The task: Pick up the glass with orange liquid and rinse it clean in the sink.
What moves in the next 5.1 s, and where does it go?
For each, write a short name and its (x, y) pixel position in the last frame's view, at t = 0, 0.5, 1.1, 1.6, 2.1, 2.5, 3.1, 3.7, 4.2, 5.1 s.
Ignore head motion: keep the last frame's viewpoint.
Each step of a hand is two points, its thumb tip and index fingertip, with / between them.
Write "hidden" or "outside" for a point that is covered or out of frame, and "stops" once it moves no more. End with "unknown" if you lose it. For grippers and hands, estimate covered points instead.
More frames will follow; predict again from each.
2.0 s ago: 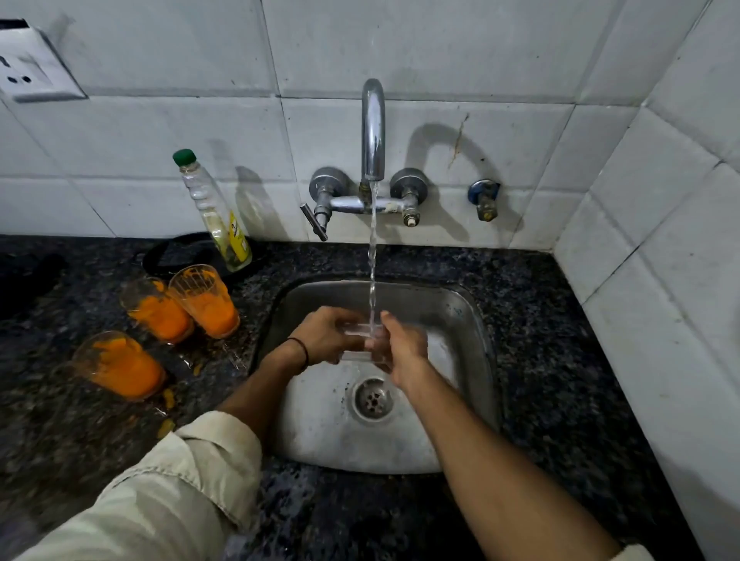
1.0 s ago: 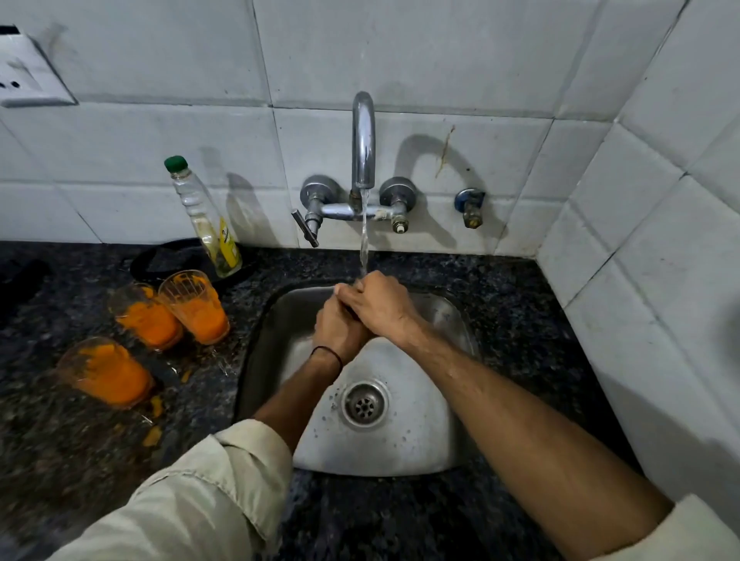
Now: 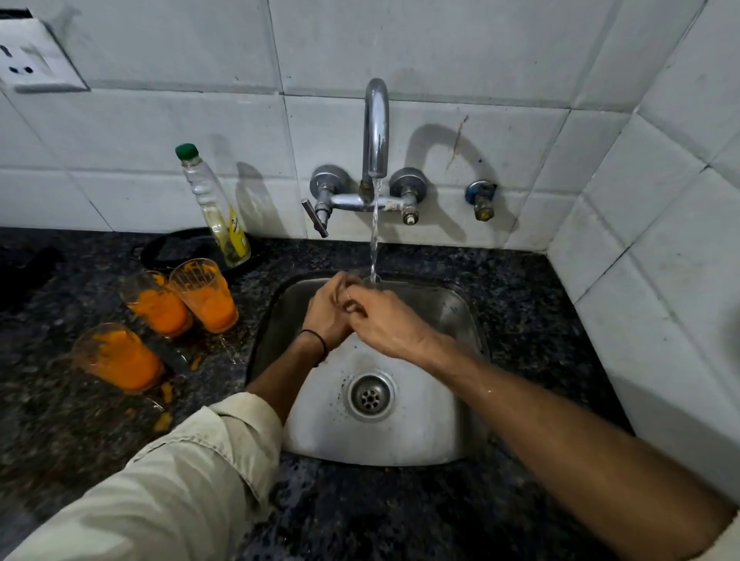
clear drinking glass: (355, 300) (358, 293) (368, 315) (367, 322) (375, 350) (366, 340) (357, 301) (365, 304) (380, 308) (373, 281)
left hand: (363, 305)/(362, 294) (360, 308)/(361, 290) (381, 331)/(370, 293) (386, 324)/(375, 300) (388, 355)/(387, 336) (386, 334)/(389, 318) (377, 314)/(372, 283) (379, 310)/(383, 290) (396, 322)/(393, 291) (325, 213)/(319, 215)
right hand: (350, 311)/(337, 307) (353, 313)/(333, 308) (377, 301)/(355, 308) (385, 315)/(376, 325) (340, 306)/(363, 323) (343, 291)/(363, 320) (383, 317)/(350, 306) (370, 326)/(355, 329) (388, 334)/(378, 337) (344, 249)/(383, 280)

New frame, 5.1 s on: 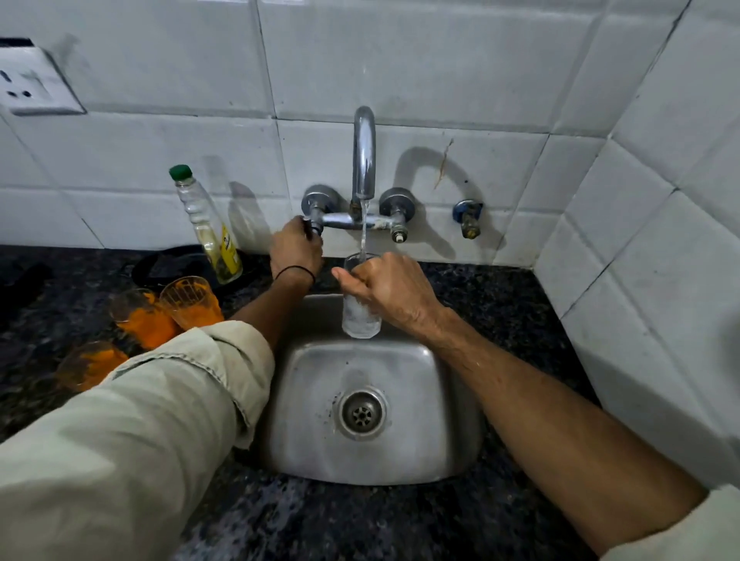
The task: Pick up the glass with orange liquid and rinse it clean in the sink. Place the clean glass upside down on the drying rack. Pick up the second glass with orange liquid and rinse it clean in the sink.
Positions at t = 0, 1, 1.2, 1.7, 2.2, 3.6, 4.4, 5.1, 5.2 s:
clear drinking glass: (362, 298) (358, 348) (357, 352) (338, 334) (167, 237) outside outside stops
left hand: (315, 232)/(309, 233) (374, 352)/(354, 314) (375, 355)/(354, 317) (339, 338)/(319, 299) (19, 303)/(38, 293) outside outside (46, 435)/(59, 419) (74, 435)/(76, 408)
right hand: (333, 267)/(371, 297) (378, 361)/(363, 363) (375, 377)/(368, 353) (310, 371)/(330, 339) (108, 274)/(152, 250) outside outside (67, 412)/(97, 372) (66, 413)/(103, 379)

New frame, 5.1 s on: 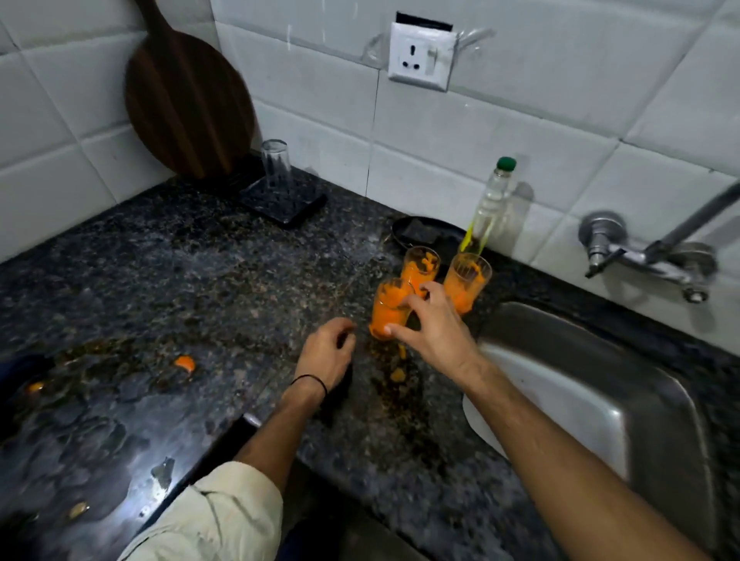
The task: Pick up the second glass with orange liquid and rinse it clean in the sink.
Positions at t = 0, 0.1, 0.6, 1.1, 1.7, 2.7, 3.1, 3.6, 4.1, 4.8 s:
clear drinking glass: (390, 309) (390, 308) (419, 326) (556, 363) (619, 362) (618, 388) (625, 384) (615, 387) (614, 383) (608, 361)
left hand: (352, 334)/(355, 326) (363, 342)/(359, 321) (368, 341)/(364, 316) (539, 305)/(538, 298) (611, 247)/(597, 274) (666, 388)/(662, 367) (675, 393)/(665, 373) (661, 395)/(659, 366) (659, 390)/(650, 368) (618, 373)/(615, 360)
right hand: (386, 327)/(401, 304) (380, 327)/(398, 311) (407, 333)/(421, 335) (543, 366)/(567, 380) (622, 370)/(652, 382) (629, 336)/(650, 366) (641, 327)/(657, 362) (620, 342)/(638, 370) (632, 329)/(636, 361) (620, 379)/(608, 375)

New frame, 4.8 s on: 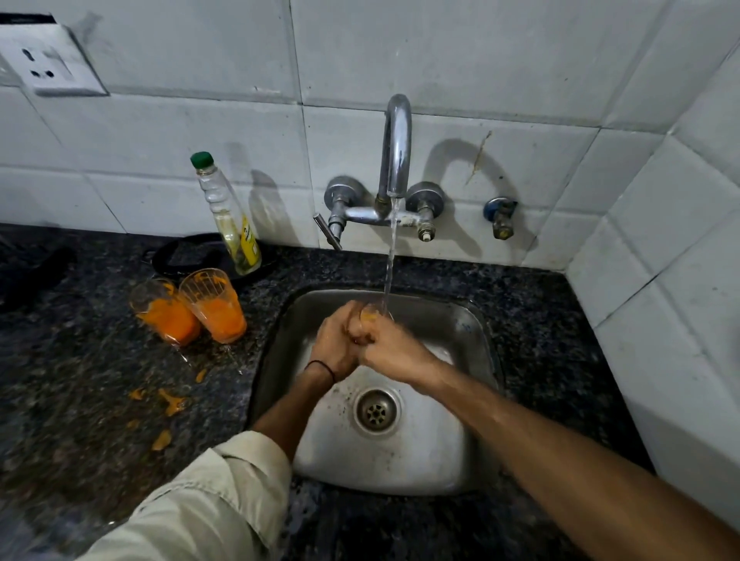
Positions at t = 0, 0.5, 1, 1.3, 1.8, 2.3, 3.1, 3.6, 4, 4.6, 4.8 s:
clear drinking glass: (370, 326) (374, 329) (373, 339) (364, 364) (369, 361) (373, 334) (363, 345) (376, 339) (371, 330) (381, 328) (367, 323)
left hand: (375, 336)/(370, 324) (377, 337)/(379, 320) (380, 361)/(374, 314) (358, 376)/(356, 342) (389, 372)/(386, 352) (392, 324)/(386, 310) (385, 343)/(386, 324) (401, 332)/(395, 315) (384, 367)/(394, 320) (389, 357)/(393, 314) (379, 338)/(385, 315)
right hand: (363, 348)/(350, 349) (365, 348)/(349, 339) (363, 344)/(356, 338) (363, 325)/(347, 346) (349, 320)/(361, 344) (362, 278)/(370, 311) (347, 299)/(364, 326) (364, 286)/(369, 313) (413, 352)/(376, 349) (400, 347)/(378, 341) (367, 345)/(351, 343)

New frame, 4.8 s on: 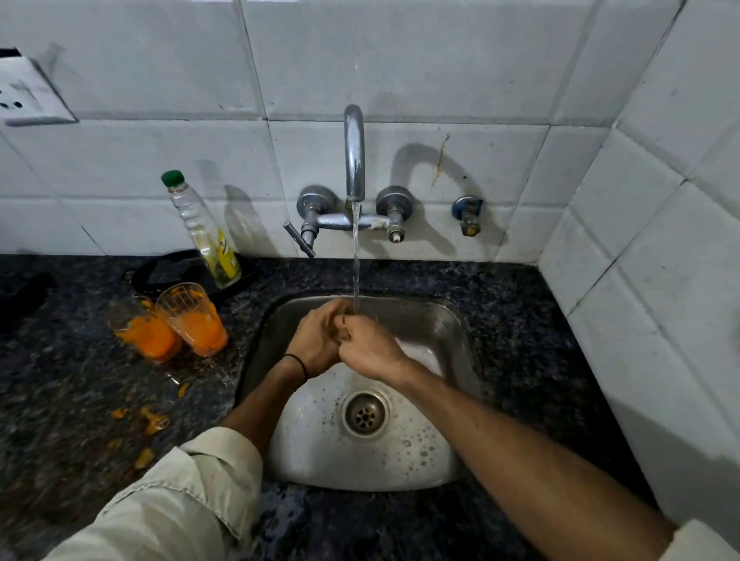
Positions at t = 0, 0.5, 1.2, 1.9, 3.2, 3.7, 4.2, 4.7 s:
clear drinking glass: (342, 325) (340, 323) (339, 369) (348, 346) (348, 312) (348, 332) (355, 347) (356, 335)
left hand: (355, 339)/(359, 316) (360, 343)/(353, 311) (359, 391)/(345, 362) (377, 343)/(374, 324) (363, 333)/(359, 302) (354, 326)/(349, 310) (379, 341)/(374, 330) (363, 337)/(362, 322)
right hand: (343, 346)/(327, 346) (339, 332)/(337, 338) (333, 336)/(336, 351) (328, 294)/(346, 325) (362, 340)/(338, 333) (331, 306)/(323, 318) (327, 302)/(346, 329) (333, 315)/(329, 324)

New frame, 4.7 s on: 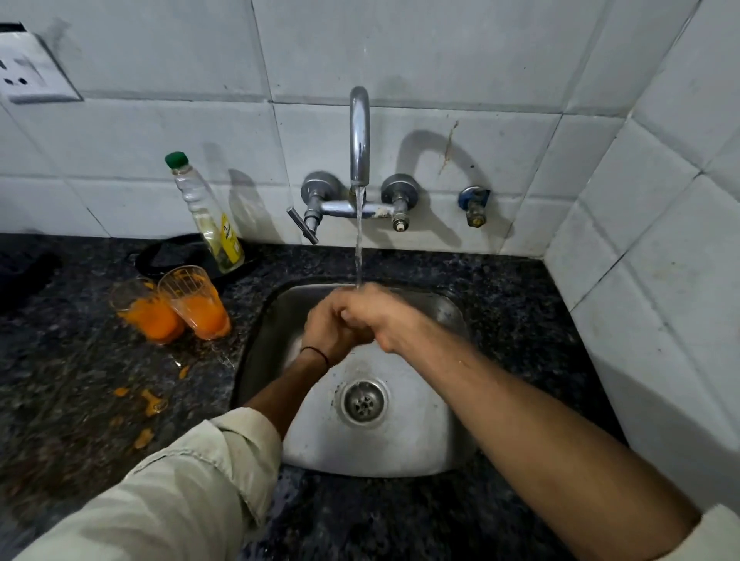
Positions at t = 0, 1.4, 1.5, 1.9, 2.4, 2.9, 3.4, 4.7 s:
clear drinking glass: (356, 323) (356, 342) (349, 353) (348, 376) (359, 334) (356, 328) (347, 305) (321, 364)
left hand: (364, 325)/(363, 310) (359, 346)/(349, 314) (355, 339)/(344, 321) (360, 378)/(365, 368) (378, 328)/(377, 308) (372, 327)/(378, 307) (354, 330)/(358, 294) (351, 360)/(332, 367)
right hand: (334, 302)/(329, 311) (370, 326)/(351, 329) (355, 339)/(348, 343) (328, 334)/(341, 353) (328, 290)/(351, 312) (329, 288)/(352, 313) (389, 315)/(343, 311) (337, 323)/(328, 340)

